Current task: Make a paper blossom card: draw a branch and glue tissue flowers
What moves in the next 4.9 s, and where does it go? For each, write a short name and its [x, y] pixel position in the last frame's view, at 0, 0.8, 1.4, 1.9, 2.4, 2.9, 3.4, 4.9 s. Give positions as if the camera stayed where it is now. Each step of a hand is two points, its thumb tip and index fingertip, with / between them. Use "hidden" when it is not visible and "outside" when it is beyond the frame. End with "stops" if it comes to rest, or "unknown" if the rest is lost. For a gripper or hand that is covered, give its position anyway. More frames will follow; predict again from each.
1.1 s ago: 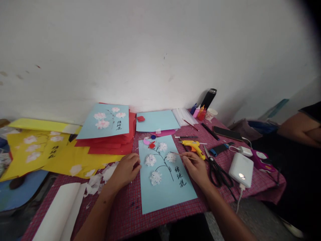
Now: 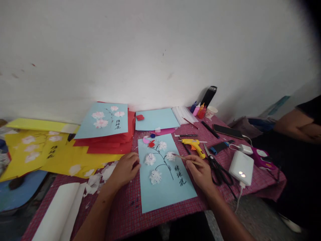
thin wooden paintbrush: [187, 160] [184, 157] [186, 155] [187, 160] [191, 159] [189, 160] [190, 160] [162, 134]
right hand: [188, 162]/[185, 160] [185, 158]/[182, 157] [186, 157]/[184, 156] [189, 162]/[187, 161] [192, 160]/[190, 160] [190, 160]/[188, 160] [191, 160]/[189, 161] [159, 134]/[157, 135]

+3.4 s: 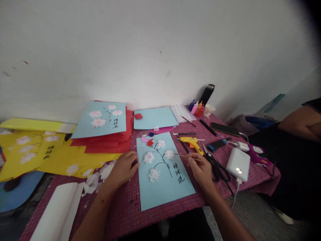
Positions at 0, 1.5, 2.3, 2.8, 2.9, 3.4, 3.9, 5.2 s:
thin wooden paintbrush: [189, 157] [161, 132] [177, 157] [175, 159] [177, 158] [175, 158] [180, 163] [176, 167]
right hand: [189, 158]/[188, 158] [157, 133]/[156, 133] [178, 159]/[175, 159] [174, 161]/[171, 160] [176, 159]/[173, 158] [174, 159]/[170, 159] [181, 166]/[177, 164] [176, 171]/[171, 166]

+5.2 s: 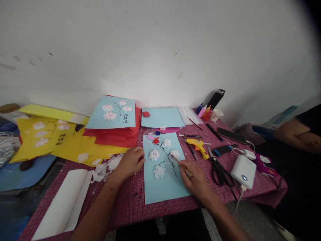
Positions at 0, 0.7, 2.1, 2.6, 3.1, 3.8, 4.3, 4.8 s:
thin wooden paintbrush: [182, 166] [190, 163] [178, 143] [165, 131] [167, 133] [196, 160] [192, 164] [194, 164]
right hand: [182, 169]/[178, 164] [189, 166]/[185, 162] [177, 143]/[174, 143] [164, 132]/[162, 132] [166, 133]/[164, 133] [199, 162]/[196, 161] [192, 166]/[189, 164] [195, 165]/[193, 164]

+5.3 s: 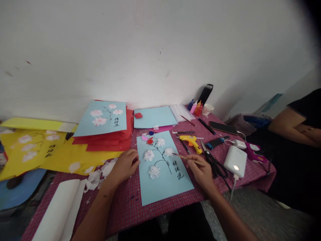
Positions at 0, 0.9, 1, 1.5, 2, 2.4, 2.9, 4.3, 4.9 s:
right hand: [189, 161]/[187, 160] [183, 160]/[180, 157] [183, 159]/[180, 157] [183, 158]/[180, 157] [184, 157]/[180, 155] [184, 159]/[181, 156] stops

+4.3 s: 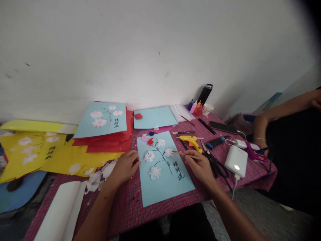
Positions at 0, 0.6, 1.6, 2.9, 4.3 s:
thin wooden paintbrush: [187, 155] [186, 156] [177, 142] [188, 153] [189, 160]
right hand: [187, 157]/[184, 155] [187, 158]/[184, 157] [178, 144]/[176, 144] [191, 154]/[188, 153] [190, 161]/[187, 161]

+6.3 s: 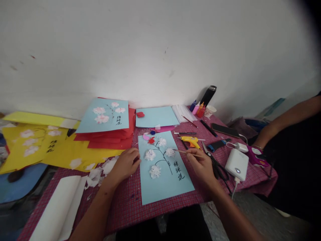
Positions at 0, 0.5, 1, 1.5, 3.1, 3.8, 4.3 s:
thin wooden paintbrush: [189, 153] [186, 156] [185, 154] [164, 133] [213, 151] [182, 156] [185, 156]
right hand: [189, 155]/[186, 155] [186, 157]/[183, 156] [185, 156]/[183, 155] [164, 134]/[162, 135] [212, 153]/[210, 147] [183, 158]/[181, 156] [186, 158]/[183, 157]

